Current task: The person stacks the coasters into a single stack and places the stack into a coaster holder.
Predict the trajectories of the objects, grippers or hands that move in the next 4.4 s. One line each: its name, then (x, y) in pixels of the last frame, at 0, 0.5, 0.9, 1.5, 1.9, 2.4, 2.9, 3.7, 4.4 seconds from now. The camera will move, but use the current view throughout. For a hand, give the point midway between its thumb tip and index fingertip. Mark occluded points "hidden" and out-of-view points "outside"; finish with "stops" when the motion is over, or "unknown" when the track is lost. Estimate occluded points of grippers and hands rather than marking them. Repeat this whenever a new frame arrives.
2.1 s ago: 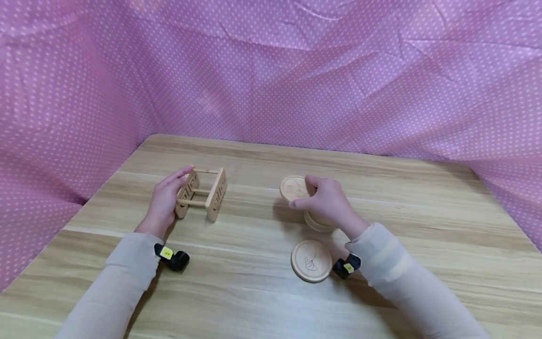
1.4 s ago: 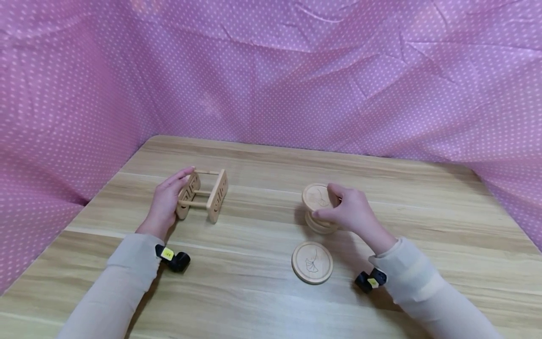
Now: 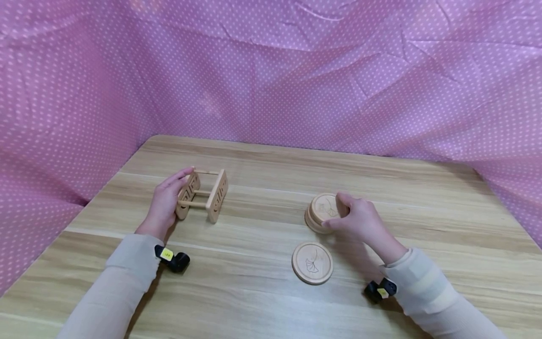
right hand: (331, 218) (326, 214) (334, 208) (328, 229) (323, 239) (311, 248) (308, 258) (306, 262) (306, 264)

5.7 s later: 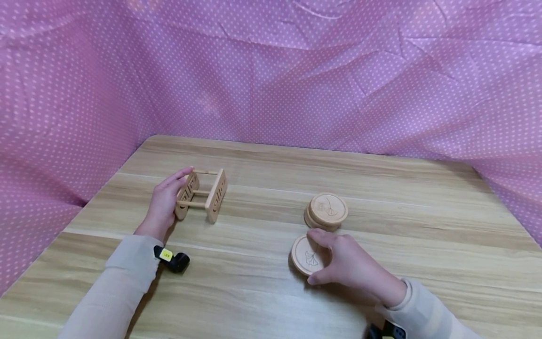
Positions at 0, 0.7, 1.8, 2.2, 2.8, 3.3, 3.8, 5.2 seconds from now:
round engraved wooden coaster: (310, 255) (316, 238) (331, 208) stops
left hand: (186, 172) (186, 172) (186, 172) (186, 172) (186, 172) (185, 171) (185, 170) (308, 194)
right hand: (305, 255) (309, 237) (322, 212) (323, 203) (320, 205) (319, 206) (329, 203) (330, 218)

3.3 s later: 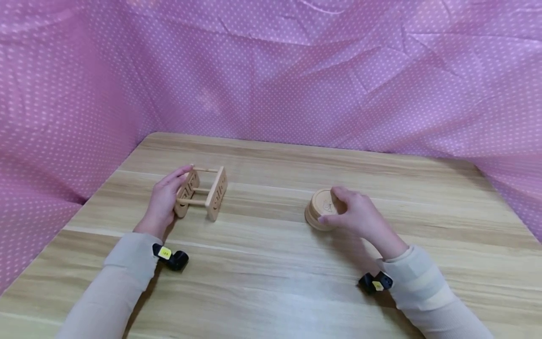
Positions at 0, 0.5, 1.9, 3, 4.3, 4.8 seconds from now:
round engraved wooden coaster: (328, 203) (331, 205) (332, 205) (330, 203) (321, 201) (311, 196)
stack of round wooden coasters: (323, 210) (323, 210) (323, 210) (329, 208) (322, 205) (317, 201)
left hand: (185, 169) (185, 168) (309, 192) (327, 201) (316, 200) (306, 201)
right hand: (320, 204) (330, 201) (331, 216) (324, 212) (321, 209) (320, 203)

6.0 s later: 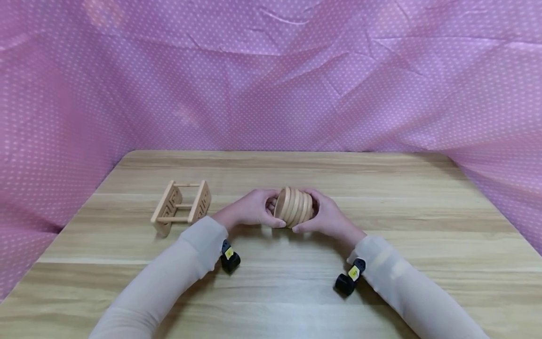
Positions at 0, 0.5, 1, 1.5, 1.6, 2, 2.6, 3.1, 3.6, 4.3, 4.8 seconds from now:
round engraved wooden coaster: (281, 204) (273, 201) (246, 204) hidden hidden hidden hidden hidden hidden hidden hidden
stack of round wooden coasters: (294, 206) (287, 202) (261, 202) (241, 204) (236, 202) (209, 195) (179, 191) (164, 191) stops
left hand: (283, 211) (274, 207) (254, 217) (245, 224) (240, 220) (205, 213) (178, 204) (162, 201) (158, 199) stops
right hand: (291, 210) (284, 204) (261, 202) (232, 203) (227, 202) (204, 197) (177, 194) (162, 193) stops

